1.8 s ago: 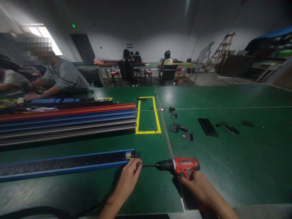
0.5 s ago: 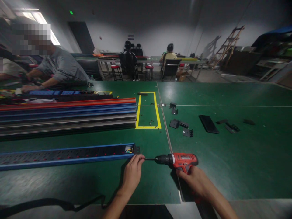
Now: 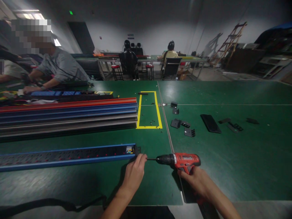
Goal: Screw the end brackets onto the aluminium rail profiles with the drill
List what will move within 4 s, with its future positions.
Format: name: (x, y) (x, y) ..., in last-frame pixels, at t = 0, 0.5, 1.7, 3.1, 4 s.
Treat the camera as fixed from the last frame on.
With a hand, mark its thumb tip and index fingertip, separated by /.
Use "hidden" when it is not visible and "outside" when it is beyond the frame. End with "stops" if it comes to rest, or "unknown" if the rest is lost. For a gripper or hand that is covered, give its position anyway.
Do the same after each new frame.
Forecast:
red cordless drill: (183, 161) (180, 152) (173, 145) stops
blue power strip rail: (69, 156) (69, 156) (66, 153) (58, 154) (31, 161)
left hand: (141, 161)/(147, 158) (139, 154)/(144, 151) (136, 150)/(140, 146) (129, 155)/(129, 141) (136, 158)/(132, 144)
right hand: (180, 170)/(185, 178) (175, 160)/(182, 169) (168, 153)/(174, 161) stops

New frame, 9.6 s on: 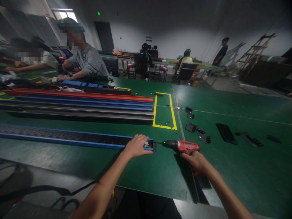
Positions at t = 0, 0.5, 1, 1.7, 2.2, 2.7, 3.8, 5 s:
blue power strip rail: (77, 138) (77, 138) (78, 138) (85, 139) (89, 139) (89, 139) (88, 140) (85, 140)

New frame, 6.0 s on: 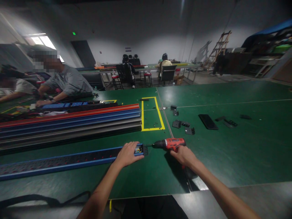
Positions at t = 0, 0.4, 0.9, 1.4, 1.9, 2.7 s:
red cordless drill: (173, 144) (173, 144) (173, 143) (178, 143) (182, 143) (180, 143)
blue power strip rail: (73, 162) (75, 161) (75, 161) (75, 161) (68, 162) (53, 162)
left hand: (143, 156)/(140, 143) (143, 156)/(146, 146) (143, 156)/(146, 146) (143, 156)/(147, 146) (140, 158)/(142, 140) (74, 168)/(79, 152)
right hand: (172, 150)/(175, 156) (171, 150)/(176, 155) (172, 150)/(176, 155) (176, 150)/(181, 155) (180, 151)/(189, 154) (144, 158)/(140, 147)

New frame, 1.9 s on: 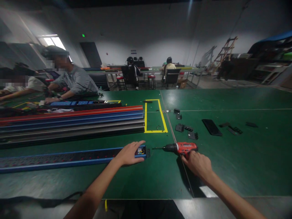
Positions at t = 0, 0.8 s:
blue power strip rail: (74, 159) (59, 158)
left hand: (143, 159)/(145, 142) (77, 165)/(83, 150)
right hand: (183, 155)/(191, 159) (146, 160)/(142, 148)

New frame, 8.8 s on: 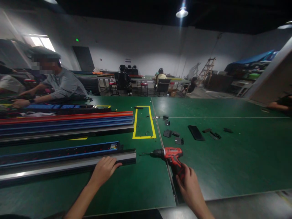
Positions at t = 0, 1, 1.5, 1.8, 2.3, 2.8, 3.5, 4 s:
black and silver aluminium rail: (68, 166) (72, 168) (62, 169) (61, 169) (55, 171) (51, 172) (53, 172) (54, 172)
black end bracket: (167, 134) (167, 134) (164, 134) (164, 133) (159, 136) (139, 154) (139, 157) (138, 158)
right hand: (179, 173)/(180, 164) (170, 138)/(168, 133) (165, 137)/(166, 133) (164, 138)/(166, 134) (156, 139)/(157, 134) (140, 161)/(138, 150) (137, 167)/(134, 153) (135, 170)/(134, 153)

